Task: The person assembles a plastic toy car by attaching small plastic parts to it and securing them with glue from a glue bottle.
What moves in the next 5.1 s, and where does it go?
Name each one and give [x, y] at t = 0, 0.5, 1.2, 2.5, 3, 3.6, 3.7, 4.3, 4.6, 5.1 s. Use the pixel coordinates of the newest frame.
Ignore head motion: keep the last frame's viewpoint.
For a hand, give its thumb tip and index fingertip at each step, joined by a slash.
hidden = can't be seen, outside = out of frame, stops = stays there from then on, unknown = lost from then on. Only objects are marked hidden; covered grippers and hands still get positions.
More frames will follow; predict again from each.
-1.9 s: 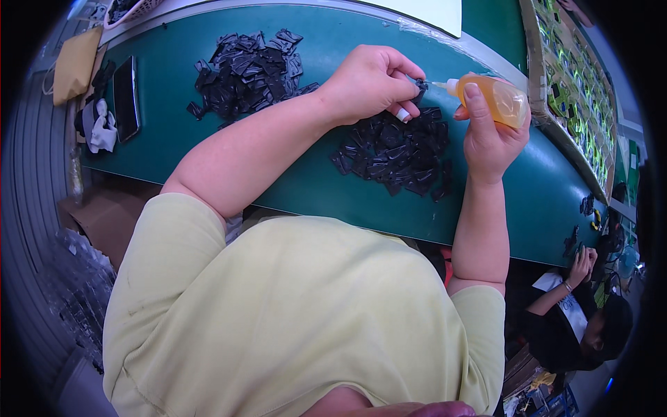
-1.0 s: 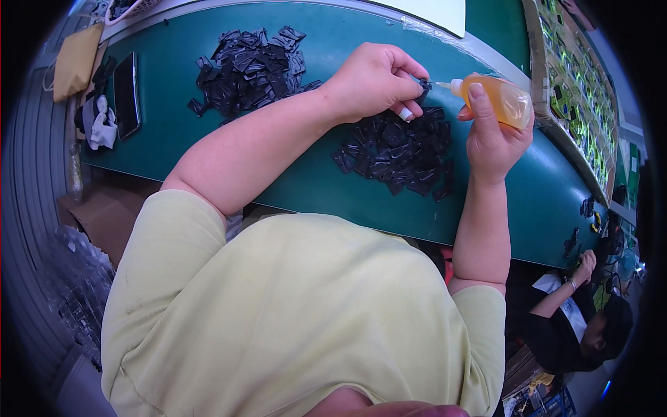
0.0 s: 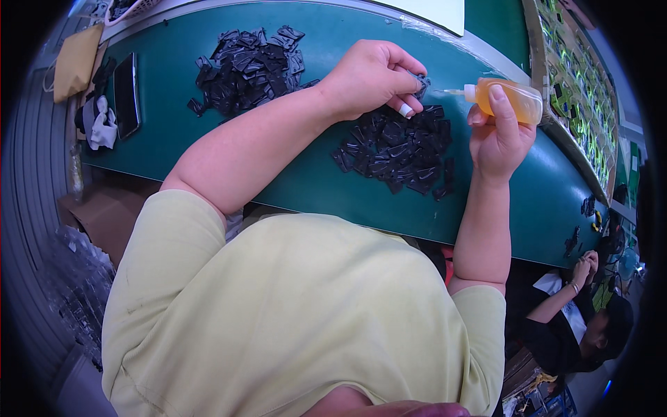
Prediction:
glue bottle with amber liquid: [505, 100] [493, 97] [528, 102] [514, 85] [513, 80] [517, 90] [518, 94] [539, 121] stops
yellow handbag: [77, 63] [77, 63] [77, 63] [77, 63] [77, 63] [77, 63] [77, 63] [83, 56] [88, 47] [84, 48]
small black plastic part: [422, 83] [423, 84] [421, 81] [443, 11] stops
left hand: [421, 83]/[422, 75] [422, 83]/[423, 75] [419, 79]/[419, 71] [273, 229]/[269, 205] [257, 252]/[257, 249] [216, 205]/[216, 212] [165, 187]/[167, 193] [60, 81]/[59, 87] [73, 54]/[62, 47] [100, 55]/[98, 42]
right hand: [497, 90]/[497, 82] [482, 89]/[484, 81] [537, 99]/[526, 88] [528, 69]/[519, 65] [530, 70]/[521, 65] [533, 80]/[523, 76] [534, 82]/[524, 78] [552, 116]/[533, 104] [555, 116]/[540, 107] [555, 114]/[544, 120]

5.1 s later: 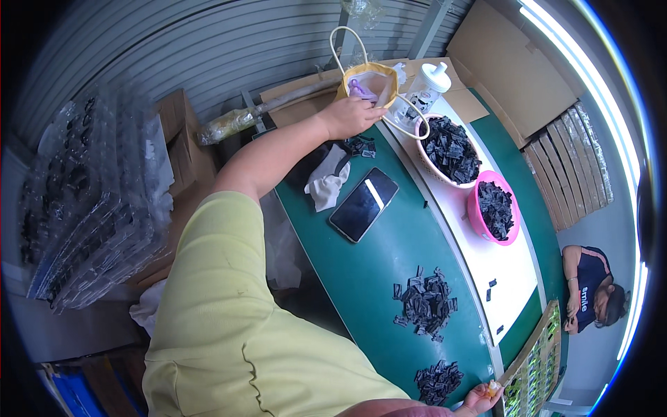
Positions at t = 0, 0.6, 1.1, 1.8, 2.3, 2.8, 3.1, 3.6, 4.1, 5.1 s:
glue bottle with amber liquid: [492, 390] [493, 389] [491, 390] [490, 392] [493, 388] [488, 384] [484, 390] [470, 408] outside outside
yellow handbag: [368, 87] [365, 93] [365, 95] [366, 98] [360, 99] stops
left hand: [371, 121]/[384, 113] [360, 119]/[369, 115] [356, 112]/[364, 107] [355, 117]/[361, 111] [351, 114]/[355, 88] [347, 74]/[346, 63] [279, 197]/[267, 181] [277, 325]/[284, 317] [259, 313]/[258, 309] [329, 318]/[327, 314]
right hand: [504, 390]/[496, 392] [502, 390]/[497, 384] [502, 390]/[497, 384] [501, 391]/[496, 385] [502, 389]/[497, 383] [499, 386]/[494, 380] [492, 390]/[489, 383] [472, 406]/[480, 398] [463, 416]/outside outside

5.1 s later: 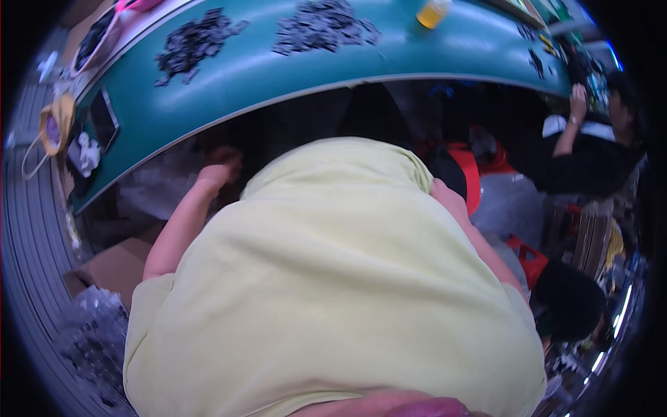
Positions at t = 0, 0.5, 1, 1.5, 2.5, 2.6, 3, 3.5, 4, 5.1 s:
glue bottle with amber liquid: [432, 13] [432, 13] [432, 13] [432, 13] [432, 13] [432, 13] [432, 13] [429, 13] outside outside
yellow handbag: [56, 125] [56, 125] [56, 125] [56, 125] [57, 139] [58, 133] [57, 136] [58, 126] stops
small pink and white packet: [226, 161] [235, 146] [184, 96] [58, 120] hidden hidden hidden hidden hidden hidden
left hand: [238, 155]/[238, 156] [248, 148]/[250, 147] [162, 106]/[160, 92] [58, 126]/[55, 130] [26, 118]/[28, 116] [27, 117]/[29, 116] [23, 151]/[19, 175] [242, 21]/[243, 13] [327, 7]/[321, 6] [285, 8]/[268, 8]
right hand: [425, 192]/[424, 185] [459, 165]/[460, 155] [227, 92]/[218, 73] [260, 68]/[250, 58] [289, 50]/[287, 49] [292, 50]/[289, 49] [409, 47]/[425, 51] [414, 17]/[420, 10] outside outside

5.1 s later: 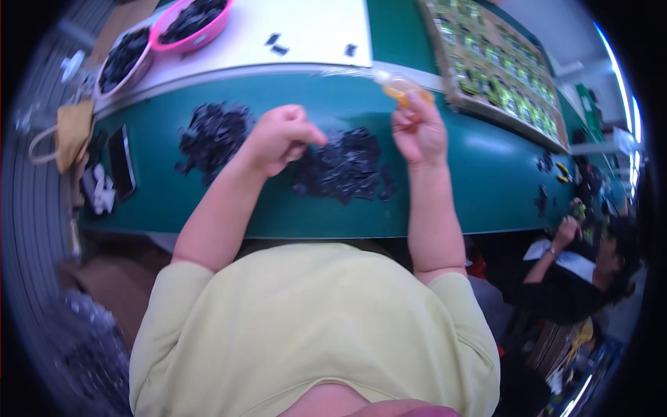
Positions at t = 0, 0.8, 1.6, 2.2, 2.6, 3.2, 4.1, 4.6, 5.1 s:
glue bottle with amber liquid: [406, 93] [379, 99] [369, 112] [367, 113] [371, 116] [360, 117] [419, 103] [414, 97] [396, 102]
small black plastic part: hidden [307, 123] [307, 126] [307, 129] [307, 129] [307, 131] [254, 63] [251, 56] [251, 56]
small black plastic part: hidden hidden hidden hidden hidden hidden [271, 144] [277, 139] [326, 129]
left hand: [311, 131]/[293, 127] [315, 126]/[318, 117] unknown
right hand: [410, 94]/[405, 81] [383, 94]/[374, 86] [362, 106]/[365, 98] [359, 107]/[364, 100] [366, 110]/[366, 99] [355, 113]/[358, 103] [431, 95]/[415, 89] [423, 88]/[409, 84] [402, 93]/[390, 91]

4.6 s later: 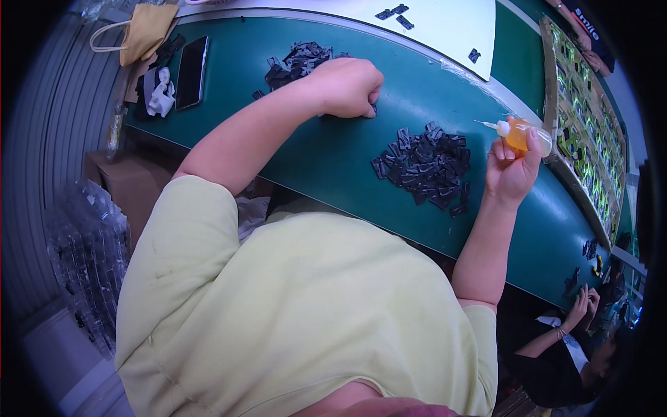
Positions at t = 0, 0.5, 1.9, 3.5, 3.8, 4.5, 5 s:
glue bottle with amber liquid: [523, 136] [507, 131] [490, 132] [521, 144] [517, 143] [525, 141] [517, 138]
small black plastic part: [372, 108] [428, 122] [432, 134] [408, 54] [379, 11] hidden hidden
small black plastic part: hidden hidden hidden hidden hidden [403, 142] [430, 128]
left hand: [369, 111]/[366, 95] [428, 115]/[424, 107] [429, 127]/[431, 125] [406, 53]/[407, 48] [375, 1]/[375, 5] [399, 144]/[394, 130] [437, 123]/[431, 118]
right hand: [535, 132]/[522, 120] [516, 126]/[504, 118] [484, 120]/[488, 116] [532, 139]/[520, 125] [527, 136]/[517, 126] [534, 136]/[522, 125] [527, 132]/[514, 122]

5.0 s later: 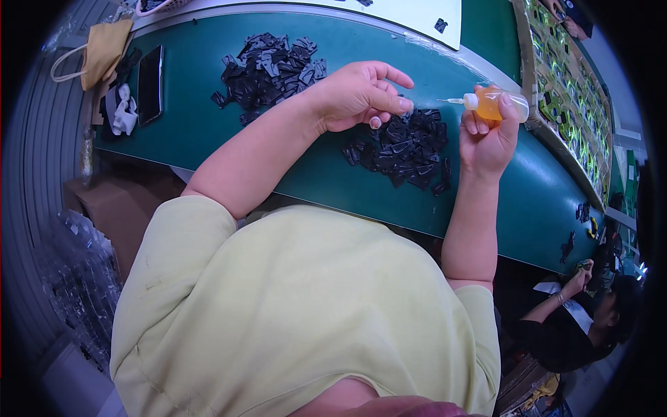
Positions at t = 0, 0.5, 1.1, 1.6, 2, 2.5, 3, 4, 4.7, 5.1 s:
glue bottle with amber liquid: [497, 105] [489, 104] [475, 97] [482, 103] [472, 100] [464, 98] [459, 96] [457, 103] [495, 102] [510, 108]
small black plastic part: [402, 104] [406, 99] [411, 94] [406, 89] [392, 93] [394, 97] [393, 97] [392, 97] [400, 93] [431, 21]
left hand: [409, 99]/[402, 94] [393, 83]/[406, 85] [375, 79]/[380, 81] [389, 92]/[386, 86] [392, 97]/[397, 87] [397, 104]/[394, 94] [398, 105]/[395, 94] [395, 98]/[393, 92] [397, 91]/[399, 86] [434, 13]/[423, 19]
right hand: [507, 98]/[492, 90] [491, 94]/[484, 91] [477, 87]/[474, 87] [483, 93]/[479, 90] [471, 91]/[469, 83] [457, 89]/[460, 82] [452, 86]/[457, 80] [449, 93]/[452, 86] [498, 94]/[488, 87] [518, 103]/[506, 94]

